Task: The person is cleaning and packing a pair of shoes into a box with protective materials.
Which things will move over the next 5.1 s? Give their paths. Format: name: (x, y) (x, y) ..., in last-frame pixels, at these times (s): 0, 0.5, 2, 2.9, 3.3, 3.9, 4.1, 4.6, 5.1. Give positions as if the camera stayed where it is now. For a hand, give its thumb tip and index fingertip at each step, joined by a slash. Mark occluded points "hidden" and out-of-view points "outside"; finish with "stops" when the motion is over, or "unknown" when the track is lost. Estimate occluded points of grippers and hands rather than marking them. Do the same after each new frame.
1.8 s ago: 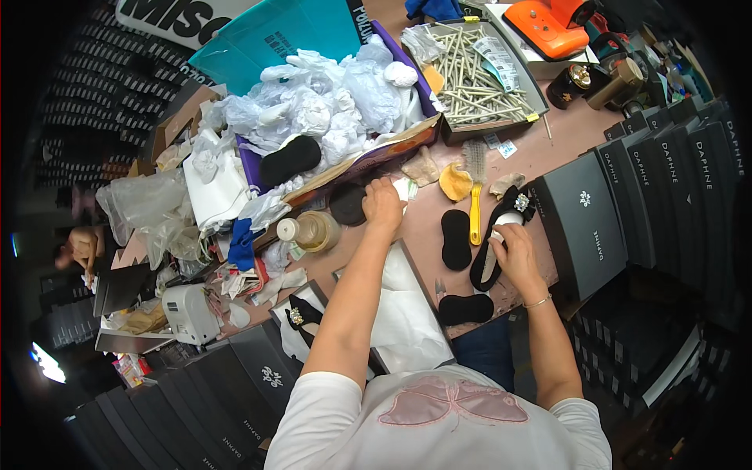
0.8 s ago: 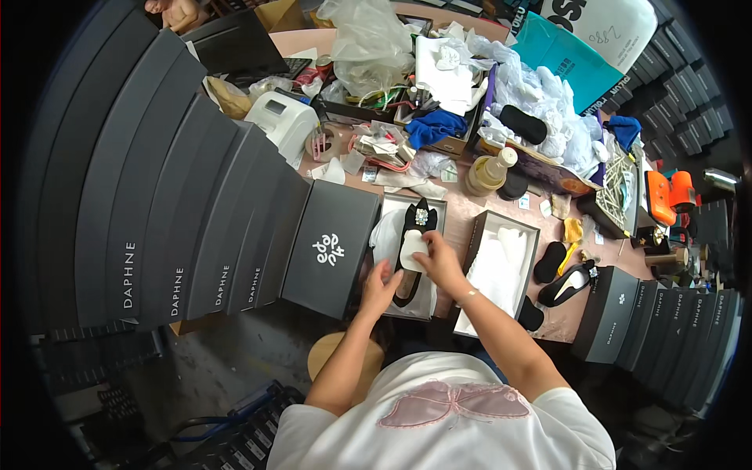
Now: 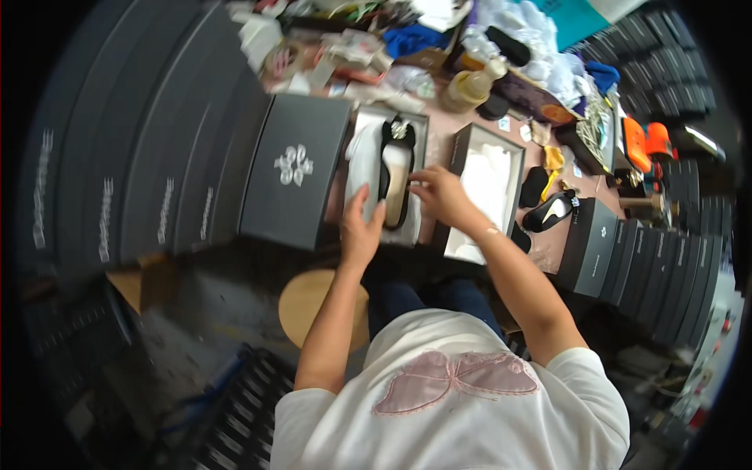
translucent plastic wrapping sheet: hidden hidden hidden (462, 322) (482, 262) (472, 198) (483, 206) (418, 137) (438, 182)
translucent plastic wrapping sheet: hidden hidden hidden (451, 318) (472, 246) (466, 140) (475, 165) (539, 154) (551, 150)
left hand: (380, 207)/(366, 190) (435, 324)/(429, 317) (422, 355)/(418, 350) (454, 306)/(455, 297) (486, 235)/(481, 227) (472, 202)/(464, 187) (477, 198)/(473, 200) (380, 127)/(391, 122) (430, 184)/(435, 173)
right hand: (414, 195)/(413, 187) (481, 309)/(480, 293) (484, 256)/(484, 252) (495, 342)/(494, 310) (518, 259)/(539, 226) (554, 185)/(551, 172) (501, 190)/(493, 177) (571, 158)/(569, 163) (499, 157)/(492, 138)

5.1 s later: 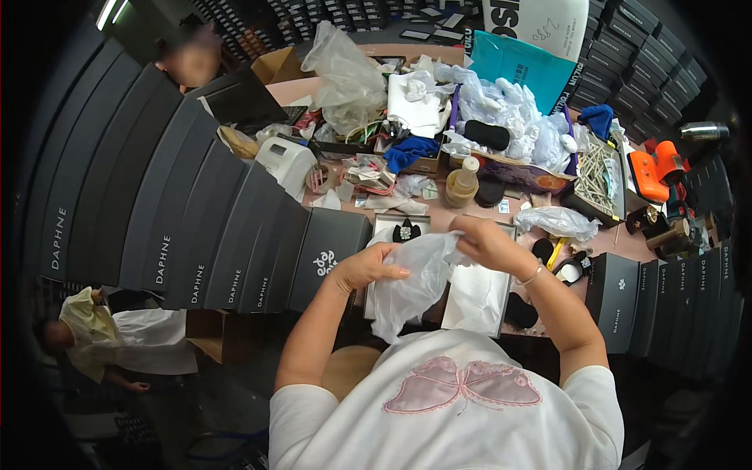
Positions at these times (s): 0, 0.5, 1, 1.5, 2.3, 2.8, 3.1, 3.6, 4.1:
white shoe toe insert: (405, 255) (405, 255) (405, 255) (405, 255) hidden hidden hidden (402, 254) (435, 314)
black jeweled flat shoe: (405, 237) (405, 237) (405, 237) (405, 237) (405, 237) (405, 237) (405, 237) (400, 266) (422, 320)
translucent plastic wrapping sheet: (412, 276) (446, 287) (443, 289) (455, 285) (452, 286) (454, 286) (436, 276) (475, 256) (411, 249)
left hand: (406, 278)/(417, 269) (398, 306)/(398, 284) (368, 272)/(367, 265) (371, 268)/(372, 256) (385, 263)/(392, 253) (375, 257)/(395, 239) (373, 245)/(385, 228) (391, 283)/(396, 270) (427, 277)/(444, 284)
right hand: (459, 249)/(450, 236) (497, 271)/(504, 261) (524, 273)/(526, 271) (543, 278)/(545, 277) (493, 285)/(490, 255) (542, 309)/(547, 298) (465, 288)/(467, 283) (493, 255)/(495, 257) (455, 289)/(455, 284)

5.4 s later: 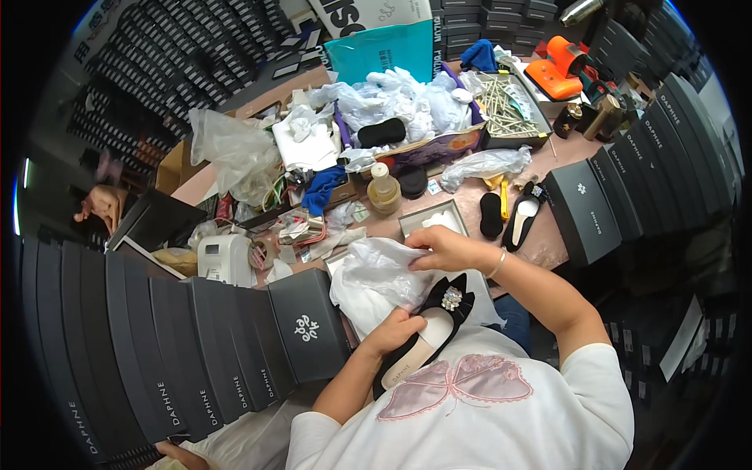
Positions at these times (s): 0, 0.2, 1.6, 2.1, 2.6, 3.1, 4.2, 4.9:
black jeweled flat shoe: (425, 336) (407, 350) (427, 302) (428, 306) (422, 305) (414, 308) (377, 294) (377, 294)
translucent plastic wrapping sheet: (382, 273) (418, 308) (410, 253) (406, 265) (399, 268) (381, 271) (358, 265) (358, 265)
translucent plastic wrapping sheet: (485, 166) (485, 166) (485, 166) (485, 166) (485, 166) (485, 166) (497, 242) (466, 273)
left hand: (425, 323)/(432, 296) (413, 308)/(416, 282) (397, 269)/(400, 253) (405, 278)/(385, 253) (400, 277)/(381, 252) (391, 283)/(377, 262) (496, 237)/(489, 236) (394, 239)/(392, 234)
right hand: (416, 274)/(403, 259) (431, 294)/(422, 288) (408, 283)/(408, 277) (430, 301)/(423, 296) (412, 282)/(405, 256) (405, 282)/(396, 254) (506, 243)/(496, 229) (541, 293)/(541, 286)

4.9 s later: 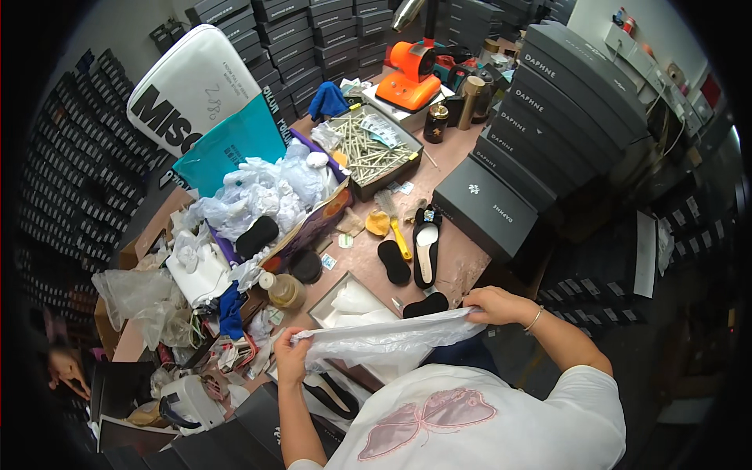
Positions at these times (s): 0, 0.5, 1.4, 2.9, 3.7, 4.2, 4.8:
black jeweled flat shoe: (425, 246) (425, 246) (431, 250) (409, 399) (403, 396) (381, 395) (381, 391)
translucent plastic wrapping sheet: (390, 337) (408, 311) (493, 214) (378, 354) (354, 366) (339, 379) (320, 372)
left hand: (310, 335)/(306, 332) (342, 314)/(340, 311) (418, 260)/(412, 241) (391, 374)/(400, 350) (401, 381)/(392, 351) (372, 372)/(366, 359) (368, 376)/(365, 363)
right hand: (472, 318)/(470, 310) (493, 291)/(491, 266) (509, 238)/(503, 238) (451, 345)/(438, 340) (423, 337)/(411, 327) (393, 373)/(389, 363) (390, 331)/(377, 298)

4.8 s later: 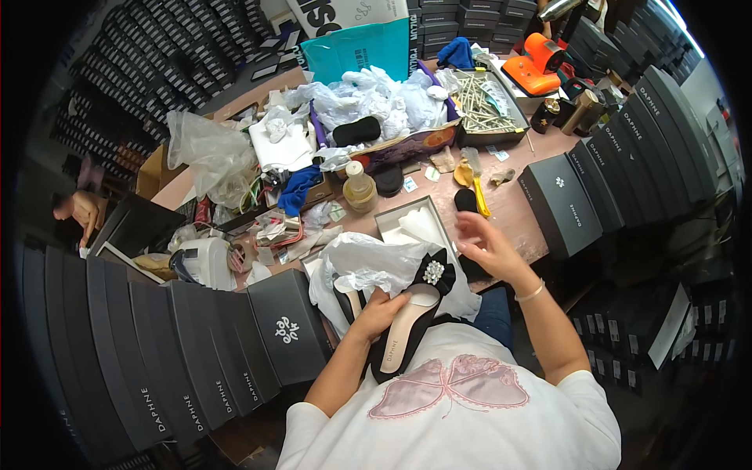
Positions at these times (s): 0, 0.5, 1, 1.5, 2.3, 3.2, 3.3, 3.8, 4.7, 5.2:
black jeweled flat shoe: (412, 315) (405, 313) (405, 316) (413, 319) (404, 309) (436, 295) (430, 293) (423, 288) (434, 281) (507, 219)
translucent plastic wrapping sheet: (374, 263) (408, 290) (412, 295) (427, 293) (433, 281) (433, 256) (425, 254) (406, 247) (417, 239) (505, 201)
left hand: (408, 295)/(409, 284) (411, 291)/(404, 260) (406, 309)/(413, 269) (412, 319)/(424, 274) (403, 304)/(402, 267) (428, 262)/(420, 242) (424, 266)/(412, 242) (418, 263)/(401, 235) (424, 259)/(413, 236) (460, 262)/(446, 231)
right hand: (455, 254)/(456, 220) (427, 320)/(420, 292) (432, 317)/(432, 304) (425, 335)/(440, 310) (476, 271)/(480, 271) (425, 301)/(424, 293) (437, 295)/(437, 287) (422, 260)/(420, 235) (436, 254)/(433, 228) (502, 260)/(512, 220)

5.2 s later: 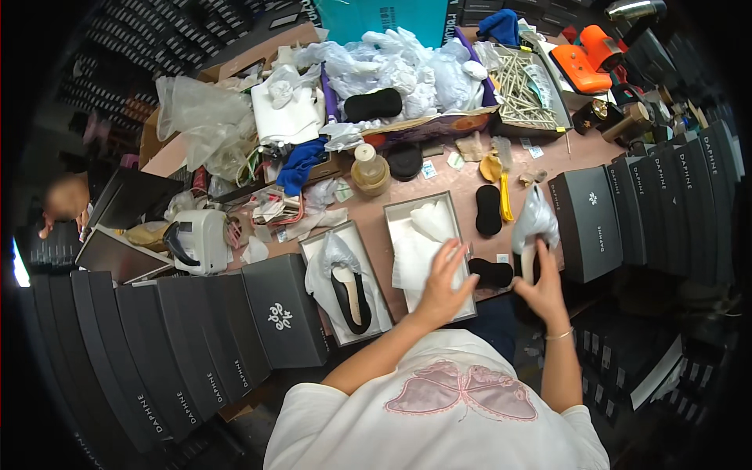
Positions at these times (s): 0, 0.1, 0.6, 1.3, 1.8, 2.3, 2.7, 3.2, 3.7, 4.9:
black jeweled flat shoe: (533, 237) (544, 233) (534, 233) (534, 233) (534, 233) (528, 226) (509, 299) (426, 280) (433, 294) (385, 237)
translucent plastic wrapping sheet: (536, 216) (543, 209) (535, 206) (535, 206) (535, 206) (527, 205) (474, 257) (396, 248) hidden hidden
white fabric shoe bag: (423, 244) (423, 244) (462, 221) (433, 256) (441, 275) (409, 189) (413, 208) (381, 276) (375, 282) (388, 214)
left hand: (472, 279)/(465, 243) (423, 257)/(423, 240) (450, 196)/(447, 195) (384, 243)/(381, 245) (413, 266)/(434, 241) (398, 233)/(409, 216) (406, 203)/(416, 185) (350, 273)/(361, 255) (405, 279)/(410, 258) (403, 288)/(352, 257)
right hand: (518, 280)/(538, 239) (535, 256)/(547, 224) (455, 234)/(462, 204) (484, 237)/(463, 234) (454, 256)/(440, 269) (516, 266)/(528, 240) (550, 350)/(519, 305) (457, 278)/(432, 275) (493, 310)/(452, 311) (435, 298)/(453, 244)

